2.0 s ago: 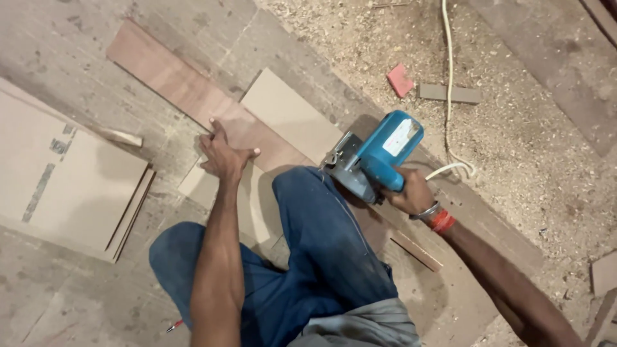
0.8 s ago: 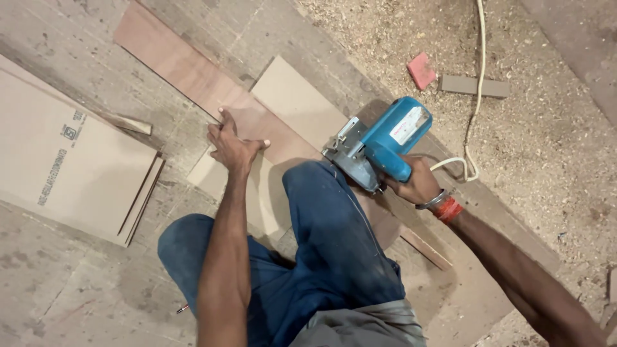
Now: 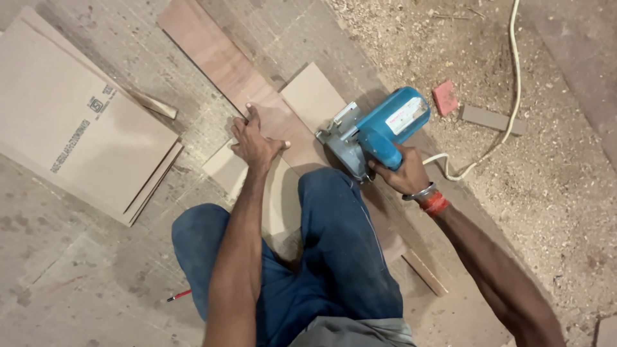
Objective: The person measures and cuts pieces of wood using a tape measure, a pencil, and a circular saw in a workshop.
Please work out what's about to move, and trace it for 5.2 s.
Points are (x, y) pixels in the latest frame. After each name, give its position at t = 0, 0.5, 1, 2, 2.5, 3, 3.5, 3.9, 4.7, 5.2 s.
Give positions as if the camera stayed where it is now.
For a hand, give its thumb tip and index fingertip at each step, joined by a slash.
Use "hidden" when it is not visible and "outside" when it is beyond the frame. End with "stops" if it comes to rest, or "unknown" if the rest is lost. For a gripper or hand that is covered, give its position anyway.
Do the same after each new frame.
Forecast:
blue circular saw: (376, 133) (342, 102) (311, 98) (421, 182) (439, 213) stops
long reddish plywood plank: (276, 118) (266, 116) (259, 118) (270, 124) (275, 124) (276, 124) (291, 135) (278, 119) (282, 119) (336, 205)
squarish beige MDF board: (270, 175) (270, 175) (270, 175) (270, 175) (270, 175) (270, 175) (270, 175) (243, 154) (38, 340) outside
narrow beige MDF strip: (316, 96) (316, 96) (316, 96) (316, 96) (316, 96) (367, 115) hidden hidden hidden hidden
left hand: (290, 144)/(250, 105) (286, 147)/(246, 106) (277, 151)/(242, 112) (283, 152)/(246, 112) (285, 104)/(273, 79) (312, 71)/(299, 62) (229, 196)/(218, 195) (246, 178)/(246, 180) outside (91, 212)/(52, 214)
right hand: (372, 165)/(375, 148) (344, 132)/(349, 117) (320, 114)/(327, 111) (458, 183)/(451, 183) (418, 251)/(417, 246) (411, 160)/(409, 156) (347, 197)/(353, 163) (312, 163)/(325, 128) (345, 167)/(345, 150) (348, 183)/(352, 169)

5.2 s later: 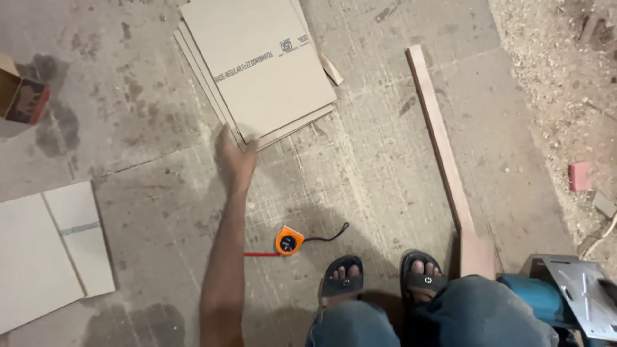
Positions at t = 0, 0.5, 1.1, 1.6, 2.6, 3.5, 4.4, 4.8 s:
long reddish plywood plank: (477, 258) (476, 279) (475, 304) stops
MDF boards with printed stripe: (258, 66) (265, 41) (306, 67) (391, 154) (392, 157) (407, 158) (402, 151) (407, 163)
left hand: (254, 143)/(225, 128) (279, 118)/(239, 93) (292, 149)/(258, 111) (322, 155)/(312, 125) (349, 218)/(345, 204) (348, 213)/(344, 191) (354, 201)/(346, 192) (352, 184)/(345, 178)
right hand: (479, 246)/(488, 235) (356, 116)/(357, 96) (350, 116)/(351, 107) (361, 230)/(363, 230) (474, 199)/(483, 169) (485, 209)/(493, 186) (488, 201)/(494, 177) (486, 194)/(495, 184)

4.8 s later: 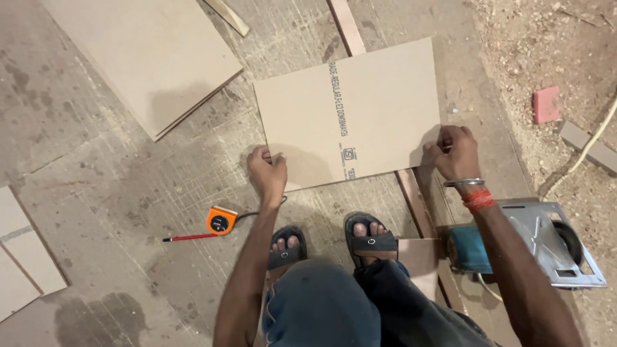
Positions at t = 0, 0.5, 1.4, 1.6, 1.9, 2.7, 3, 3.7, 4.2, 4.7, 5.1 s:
MDF boards with printed stripe: (349, 114) (350, 113) (354, 127) (349, 130) (349, 130) (349, 130) hidden hidden hidden hidden hidden
plain beige MDF boards: (145, 53) (145, 53) (145, 53) (145, 53) (108, 55) (191, 122) (265, 161) (342, 142) (346, 140) (344, 138) (333, 135)
left hand: (281, 155)/(273, 149) (283, 155)/(271, 148) (279, 191)/(265, 180) (199, 161)/(181, 158) (146, 131)/(117, 129) (229, 183)/(230, 178) (177, 183)/(183, 167) (288, 197)/(266, 173) (292, 191)/(268, 169) (288, 199)/(270, 174) (279, 209)/(269, 185)
right hand: (429, 146)/(439, 132) (431, 142)/(444, 129) (425, 153)/(439, 138) (349, 136)/(358, 114) (224, 88)/(220, 73) (265, 142)/(283, 147) (384, 192)/(380, 174) (421, 129)/(439, 125) (419, 126)/(441, 122) (431, 134)/(448, 110) (433, 178)/(441, 146)

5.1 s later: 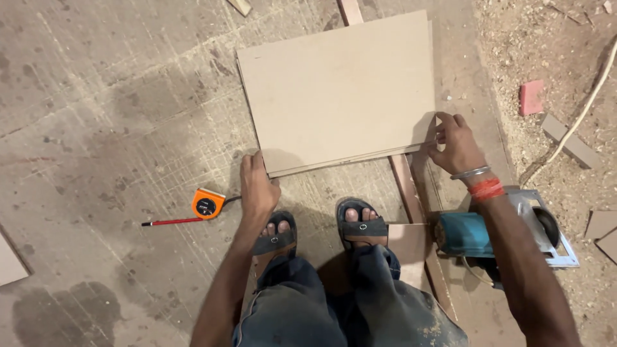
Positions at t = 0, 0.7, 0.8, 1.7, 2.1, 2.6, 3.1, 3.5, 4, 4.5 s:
plain beige MDF boards: (339, 93) (345, 96) (345, 96) (349, 89) (348, 89) (348, 91) (349, 82) (354, 98) stops
left hand: (275, 178)/(265, 153) (280, 179)/(269, 158) (280, 179)/(269, 158) (281, 168)/(271, 150) (278, 167)/(270, 150) (277, 167)/(270, 147) (289, 152)/(265, 137) (267, 79)/(253, 68) (266, 77)/(257, 70) (265, 77)/(255, 74)
right hand: (428, 148)/(436, 116) (431, 148)/(439, 123) (431, 148)/(438, 124) (432, 146)/(442, 123) (431, 147)/(439, 123) (432, 144)/(436, 124) (429, 135)/(439, 115) (433, 101)/(442, 93) (432, 91)/(442, 81) (431, 76)/(442, 62)

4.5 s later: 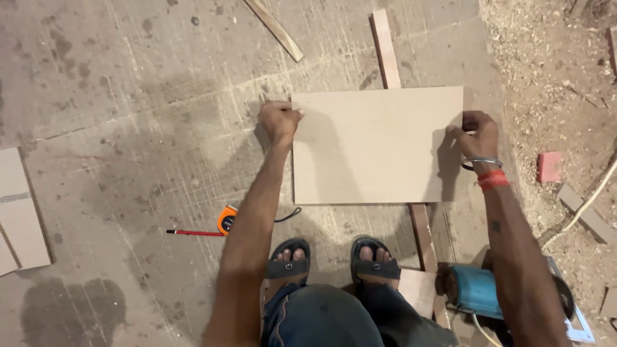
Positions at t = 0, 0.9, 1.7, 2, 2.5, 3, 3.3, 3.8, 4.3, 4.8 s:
plain beige MDF boards: (376, 146) (376, 145) (374, 149) (375, 150) (387, 157) (387, 171) (391, 176) (403, 183) (409, 199) (409, 199)
red pencil: (195, 232) (195, 232) (195, 232) (195, 232) (195, 232) (195, 232) (195, 232) (195, 232) (190, 251) (199, 268)
left hand: (303, 114)/(294, 110) (302, 110)/(293, 110) (302, 114)/(292, 111) (301, 116)/(295, 110) (306, 191)/(303, 181) (311, 229)/(305, 206) (315, 234)/(314, 217) (295, 234)/(284, 224) (260, 252)/(223, 237) (214, 248)/(181, 253)
right hand: (450, 131)/(460, 120) (450, 125)/(462, 113) (447, 127)/(460, 117) (446, 127)/(456, 112) (456, 187)/(467, 182) (459, 228)/(465, 202) (464, 234)/(467, 209) (475, 245)/(481, 217) (492, 299)/(504, 269) (476, 294)/(482, 267)

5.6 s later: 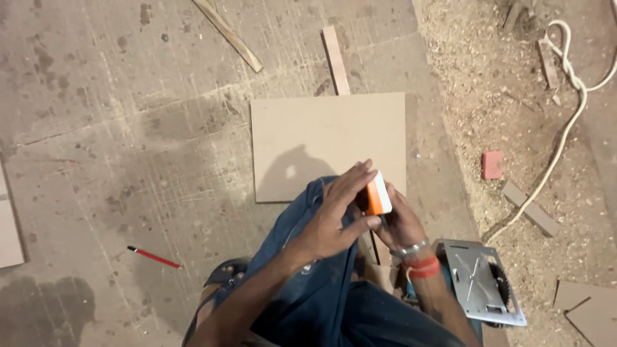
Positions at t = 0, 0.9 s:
orange tape measure: (376, 195) (430, 140)
left hand: (376, 220)/(372, 173) (185, 174)/(164, 173)
right hand: (390, 192)/(369, 178) (413, 138)/(418, 132)

